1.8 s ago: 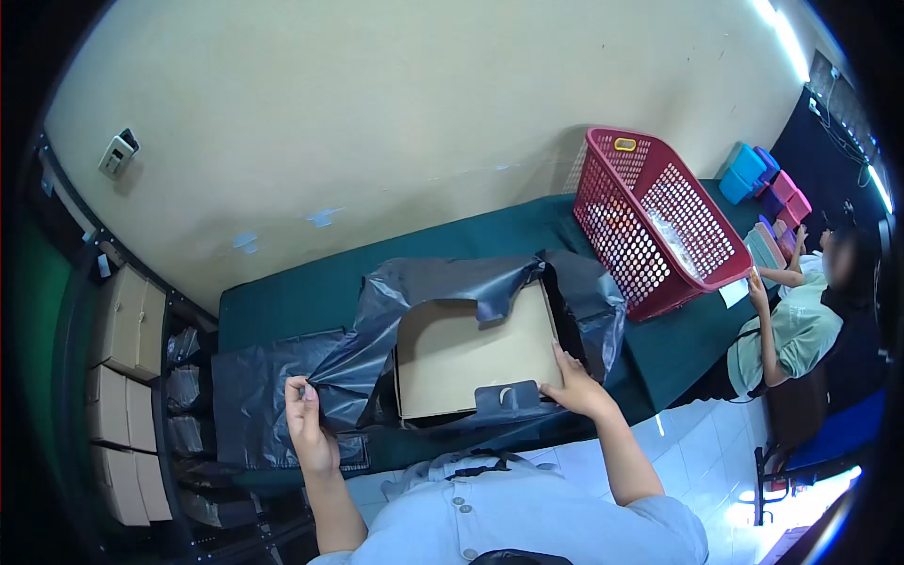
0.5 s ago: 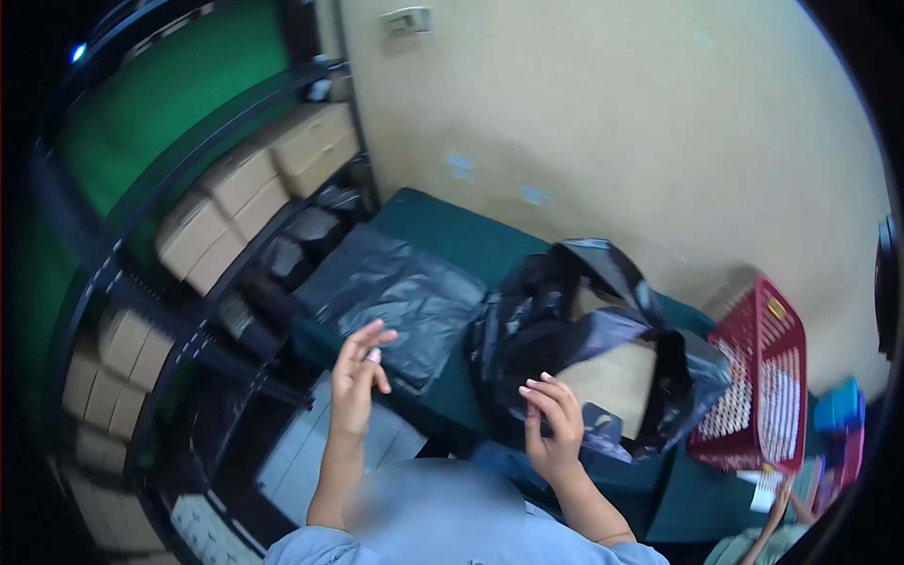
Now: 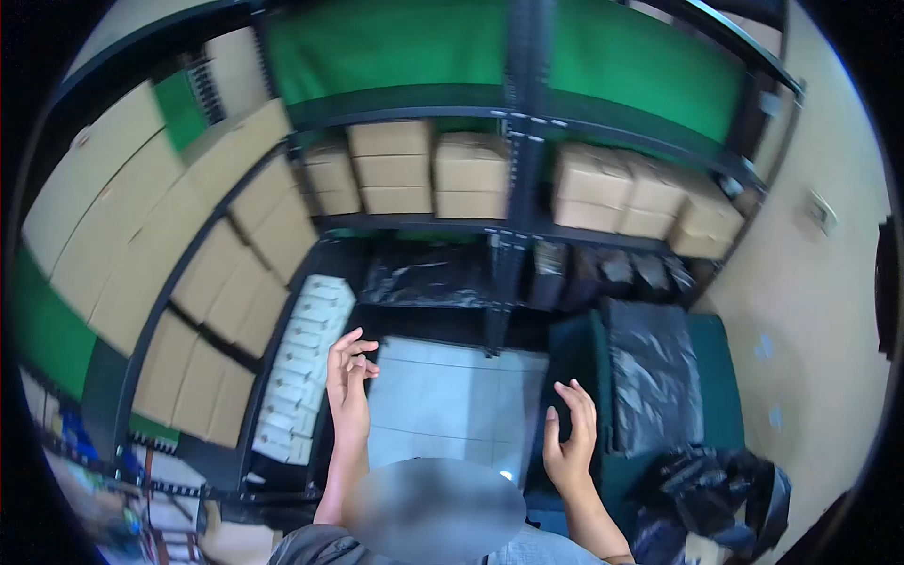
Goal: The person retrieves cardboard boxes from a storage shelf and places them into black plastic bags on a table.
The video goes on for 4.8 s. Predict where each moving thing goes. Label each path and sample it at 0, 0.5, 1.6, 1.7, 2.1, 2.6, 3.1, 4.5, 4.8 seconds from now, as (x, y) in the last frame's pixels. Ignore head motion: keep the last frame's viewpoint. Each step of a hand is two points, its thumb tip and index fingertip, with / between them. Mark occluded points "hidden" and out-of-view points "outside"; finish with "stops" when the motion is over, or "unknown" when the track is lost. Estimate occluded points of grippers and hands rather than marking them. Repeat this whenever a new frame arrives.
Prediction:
black plastic bag: (706, 501) (706, 501) (706, 501) (706, 501) (706, 501) (706, 501) (706, 501) (743, 479) (767, 453)
brown cardboard box with round sticker: (237, 144) (237, 144) (241, 135) (247, 142) (279, 192) (315, 218) (377, 443) outside (728, 553)
left hand: (359, 357)/(358, 333) (187, 366)/(178, 349) (252, 172)/(255, 123) (263, 174)/(270, 127) (337, 229)/(341, 194) (356, 278)/(282, 299) (527, 510)/outside (720, 484)/(717, 502) (747, 465)/(751, 456)
right hand: (555, 416)/(560, 391) (317, 307)/(310, 285) (313, 116)/(307, 121) (337, 100)/(315, 113) (366, 142)/(350, 158) (402, 164)/(384, 185) (352, 277)/(303, 306) unknown

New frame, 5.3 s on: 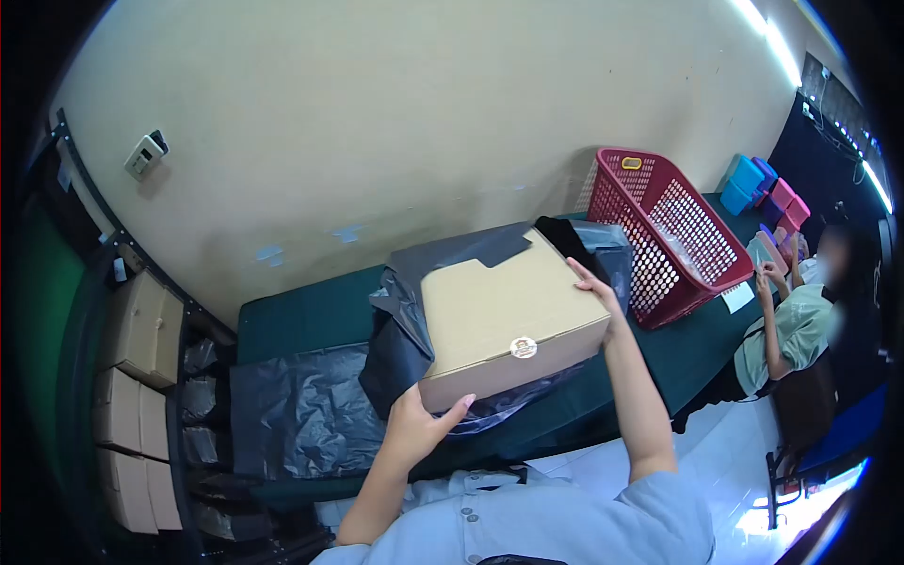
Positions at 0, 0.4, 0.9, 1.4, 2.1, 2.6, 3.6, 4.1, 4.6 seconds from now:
black plastic bag: (473, 318) (504, 312) (525, 311) (534, 299) (571, 239) (556, 259) (608, 232) (535, 251) (536, 263)
brown cardboard box with round sticker: (511, 318) (500, 308) (497, 304) (505, 299) (477, 329) (521, 303) (526, 277) (480, 294) (482, 310)
left hand: (464, 400)/(436, 370) (461, 375)/(437, 351) (455, 369)/(406, 338) (514, 340)/(507, 319) (535, 369)/(518, 327) (512, 342)/(498, 296) (346, 206)/(356, 192) (332, 257)/(342, 272) (315, 277)/(297, 263)
right hand: (579, 288)/(566, 261) (578, 314)/(562, 312) (601, 406)/(595, 401) (601, 306)/(618, 258) (660, 249)/(679, 204) (673, 243)/(678, 210) (664, 154)/(650, 129) (634, 182)/(617, 165) (652, 218)/(642, 188)

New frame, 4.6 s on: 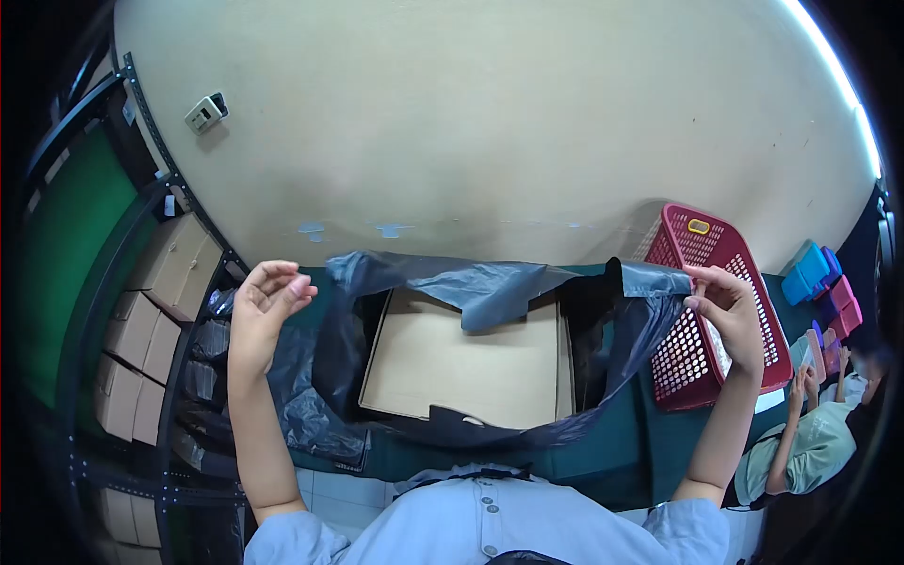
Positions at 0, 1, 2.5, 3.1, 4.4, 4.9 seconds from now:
black plastic bag: (483, 353) (475, 357) (460, 371) (472, 375) (494, 373) (498, 340)
brown cardboard box with round sticker: (463, 359) (464, 356) (451, 385) (481, 380) (488, 381) (497, 333)
left hand: (303, 283)/(295, 264) (279, 296)/(302, 287) (214, 354)/(242, 326) (291, 360)/(336, 328) (384, 334)/(389, 315) (304, 211)/(357, 213)
right hand: (686, 310)/(686, 270) (691, 298)/(691, 289) (705, 331)/(687, 314) (599, 385)/(575, 374) (660, 275)/(640, 288) (710, 241)/(691, 243)

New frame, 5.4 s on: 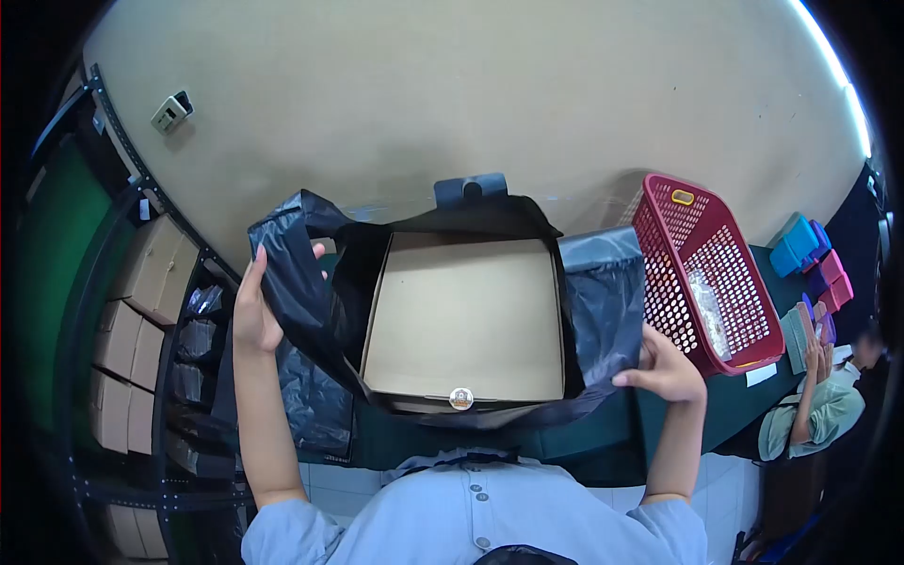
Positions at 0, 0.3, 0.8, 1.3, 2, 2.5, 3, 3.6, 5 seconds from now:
brown cardboard box with round sticker: (466, 322) (475, 323) (456, 359) stops
left hand: (261, 247)/(301, 238) (265, 251)/(306, 249) (227, 334)/(263, 306) outside/(225, 556) unknown
right hand: (618, 390)/(615, 320) (660, 386)/(681, 319) (722, 394)/(742, 355) (395, 541)/(364, 506) outside unknown

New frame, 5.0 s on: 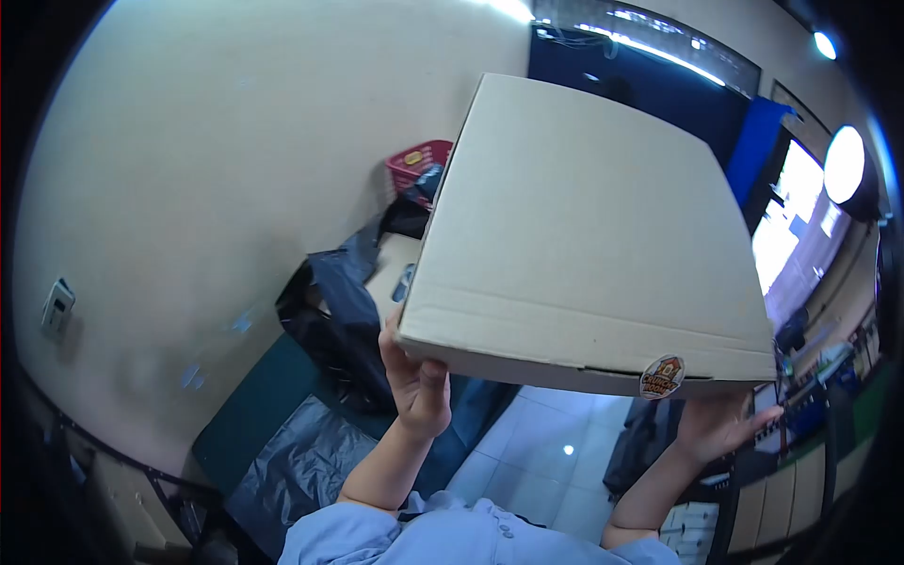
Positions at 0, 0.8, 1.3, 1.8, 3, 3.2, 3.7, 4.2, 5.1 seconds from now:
black plastic bag: (346, 311) (360, 354) (297, 297) (284, 379) (372, 347) (377, 346) (386, 339) (392, 338) (383, 345)
brown cardboard box with round sticker: (586, 240) (437, 208) (423, 315) (433, 270) (374, 230) (373, 231) (376, 239) (377, 238) (378, 259)
left hand: (424, 369)/(387, 313) (335, 277)/(306, 286) (277, 291)/(283, 287) (298, 295)/(300, 290) (365, 295)/(299, 289) (365, 295)/(300, 290) (385, 328)/(329, 306) (292, 310)/(272, 307) (278, 278)/(284, 278)
right hand: (771, 424)/(765, 355) (547, 184)/(519, 184) (489, 217)/(467, 231) (505, 195)/(484, 206) (445, 247)/(427, 239) (467, 252)/(448, 244) (426, 191)/(429, 180) (445, 164)/(443, 170) (392, 256)/(370, 252)

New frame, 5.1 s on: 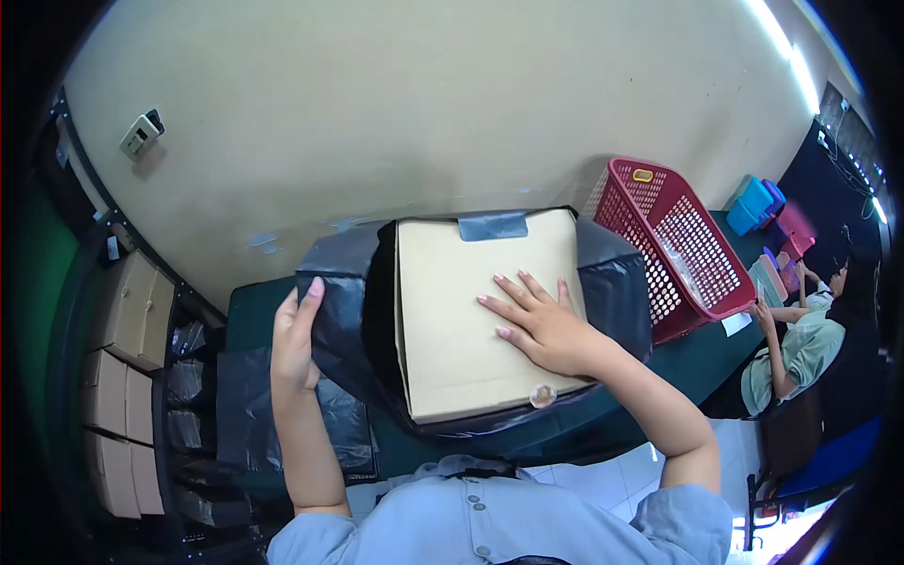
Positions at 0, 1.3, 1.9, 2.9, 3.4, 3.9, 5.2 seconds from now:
black plastic bag: (473, 336) (708, 496) outside (763, 549) outside outside outside
brown cardboard box with round sticker: (487, 318) (690, 483) outside (747, 553) outside outside outside
left hand: (315, 281)/(333, 278) (650, 326)/(648, 300) (773, 492)/(766, 490) (794, 529)/(788, 524) (762, 562)/(756, 558) (756, 550)/(759, 543) (767, 528)/(759, 531)
right hand: (504, 331)/(487, 297) (781, 533)/(773, 527) outside outside outside outside outside

